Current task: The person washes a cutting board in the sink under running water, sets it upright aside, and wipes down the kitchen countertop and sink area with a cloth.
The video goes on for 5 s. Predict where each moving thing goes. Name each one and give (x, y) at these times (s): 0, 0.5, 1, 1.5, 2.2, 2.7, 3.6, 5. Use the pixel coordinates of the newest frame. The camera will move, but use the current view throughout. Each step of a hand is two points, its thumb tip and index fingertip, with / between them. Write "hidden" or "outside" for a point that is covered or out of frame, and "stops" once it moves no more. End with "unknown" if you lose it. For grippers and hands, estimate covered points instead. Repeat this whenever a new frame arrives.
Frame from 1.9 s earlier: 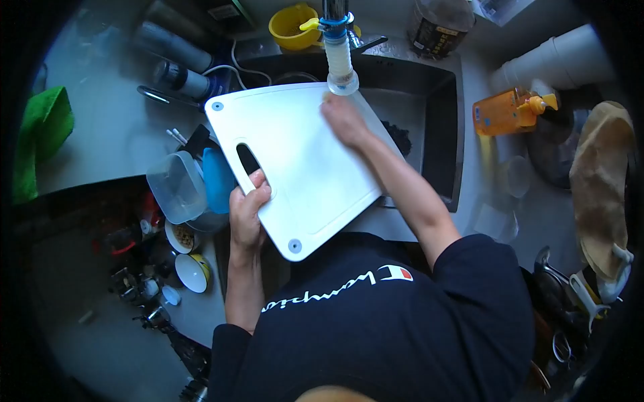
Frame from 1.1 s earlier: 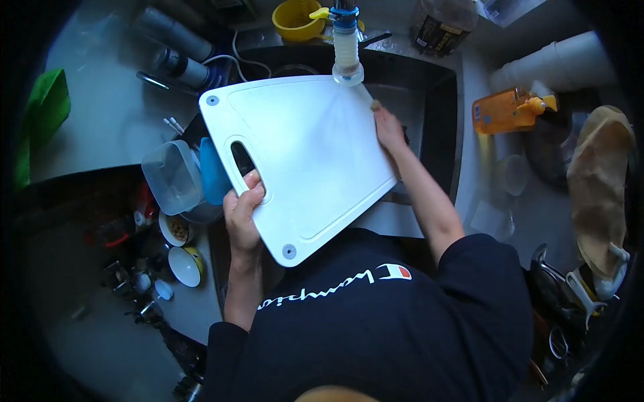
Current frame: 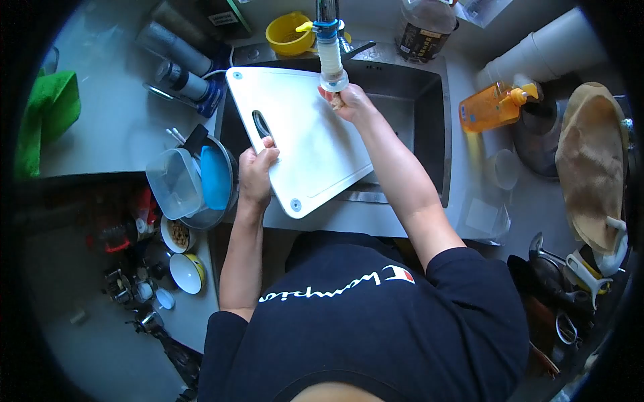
white plastic cutting board: (302, 136) (304, 134) (291, 130) (267, 141) (253, 159) (246, 163) (251, 162) (253, 162)
small tan scrubbing cloth: (337, 100) (358, 96) hidden hidden (335, 90) hidden hidden hidden
left hand: (275, 145)/(282, 144) (270, 143)/(281, 137) (265, 152)/(276, 140) (241, 179)/(243, 156) (229, 206)/(225, 181) (228, 212)/(223, 188) (227, 213)/(222, 189) (233, 219)/(226, 196)
right hand: (333, 75)/(325, 78) (349, 72)/(342, 76) (364, 42)/(360, 46) (356, 53)/(353, 58) (333, 75)/(326, 76) (328, 75)/(324, 77) (328, 64)/(327, 73) (328, 60)/(323, 72)

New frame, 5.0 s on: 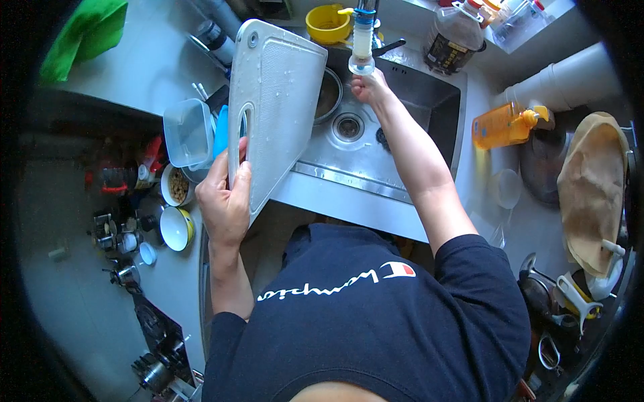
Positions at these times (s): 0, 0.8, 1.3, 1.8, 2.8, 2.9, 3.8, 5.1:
white plastic cutting board: (277, 111) (269, 125) (261, 128) (267, 133) (263, 121) (256, 127) (216, 144) (151, 172)
left hand: (243, 160)/(242, 137) (233, 173)/(234, 151) (227, 171)/(229, 150) (228, 170)/(234, 150) (232, 166)/(236, 152) (229, 171)/(233, 154) (196, 192)/(198, 177) (118, 192)/(102, 177)
right hand: (360, 51)/(353, 61) (391, 80)/(380, 95) (397, 93)/(384, 111) (394, 164)/(389, 164) (348, 118)/(346, 123) (337, 103)/(335, 87) (232, 99)/(231, 66) (131, 144)/(135, 104)

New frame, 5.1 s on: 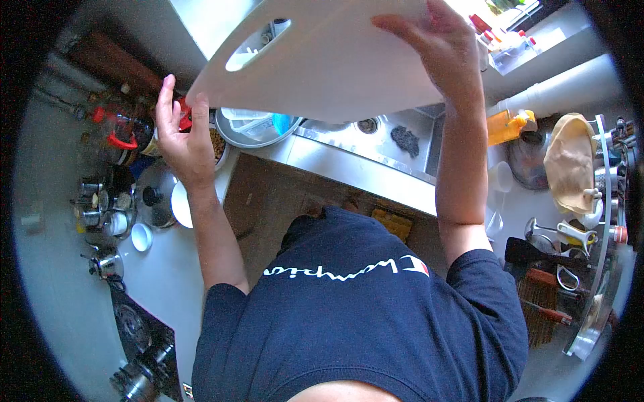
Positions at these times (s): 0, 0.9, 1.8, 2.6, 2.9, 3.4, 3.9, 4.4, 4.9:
white plastic cutting board: (327, 60) (439, 69) (409, 76) (414, 59) (418, 58) (460, 70) (455, 60) (428, 71) (427, 77)
left hand: (206, 90)/(173, 74) (362, 64)/(340, 52) (357, 32)/(346, 34) (288, 55)/(286, 63) (330, 51)/(310, 37) (386, 36)/(385, 38) (377, 29)/(372, 38) (366, 59)/(374, 70) (372, 67)/(373, 74)
right hand: (376, 19)/(384, 0) (508, 74)/(510, 79) (461, 93)/(461, 89) (461, 70)/(455, 67) (468, 64)/(463, 64) (525, 95)/(528, 88) (535, 69)/(536, 60) (477, 9)/(472, 9) (467, 12)/(460, 16)

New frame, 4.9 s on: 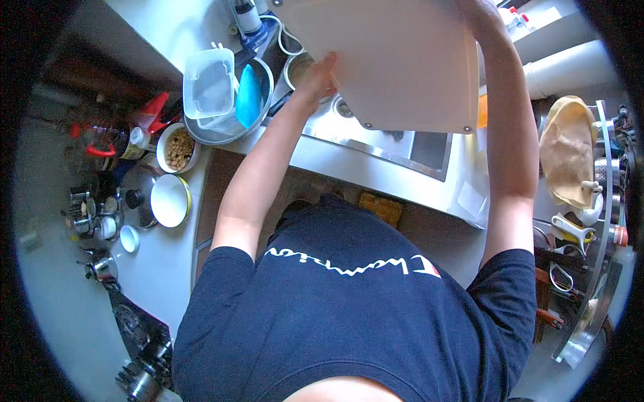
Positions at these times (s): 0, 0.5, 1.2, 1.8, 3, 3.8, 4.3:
white plastic cutting board: (394, 55) (392, 57) (391, 53) (393, 57) (393, 52) (406, 47) (397, 52)
left hand: (334, 49)/(340, 56) (331, 46)/(339, 55) (332, 47)/(338, 58) (333, 47)/(341, 56) (337, 46)/(339, 51) (322, 29)/(348, 40) (318, 35)/(339, 48)

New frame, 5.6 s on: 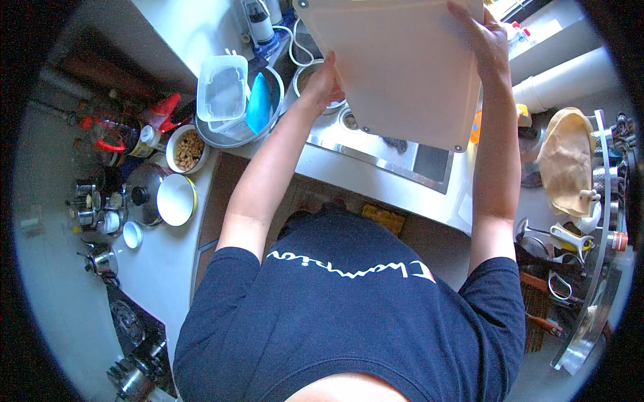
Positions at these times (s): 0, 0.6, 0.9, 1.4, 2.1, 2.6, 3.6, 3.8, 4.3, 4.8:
white plastic cutting board: (401, 65) (406, 60) (402, 55) (394, 61) (367, 70) (352, 48) (327, 28) (327, 27) (335, 27) (339, 24)
left hand: (332, 48)/(346, 59) (342, 75)/(339, 83) (350, 96)/(348, 99) (332, 66)/(318, 64) (306, 23)/(311, 28) (301, 5)/(307, 6) (270, 9)/(283, 14) (271, 13)/(280, 21) (288, 8)/(283, 22) (297, 6)/(301, 14)
right hand: (455, 5)/outside (467, 16)/(476, 14) (469, 15)/(476, 10) (465, 26)/(470, 20) (423, 108)/(420, 98) (404, 64)/(399, 58) (365, 1)/outside (366, 1)/outside (377, 7)/(411, 9) (383, 4)/(407, 7)

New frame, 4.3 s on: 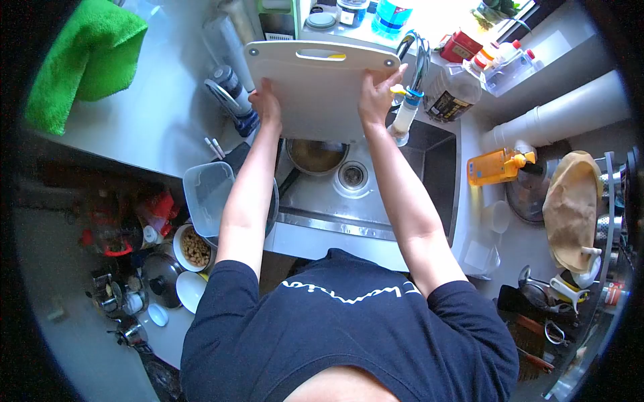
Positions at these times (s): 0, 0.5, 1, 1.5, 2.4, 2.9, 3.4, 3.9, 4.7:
white plastic cutting board: (320, 90) (325, 89) (324, 90) (317, 93) (313, 108) stops
left hand: (264, 75)/(261, 87) (273, 74)/(280, 79) (268, 76)/(274, 83) (261, 84)/(259, 94) (261, 105)/(253, 108) (263, 110)/(254, 106) (312, 143)/(301, 134) (348, 210)/(332, 188) (281, 283)/(276, 266)
right hand: (367, 68)/(407, 62) (375, 66)/(403, 62) (362, 64)/(404, 63) (348, 77)/(384, 68) (343, 101)/(386, 93) (345, 109)/(388, 100) (339, 152)/(348, 139) (363, 200)/(359, 187) (279, 267)/(276, 256)

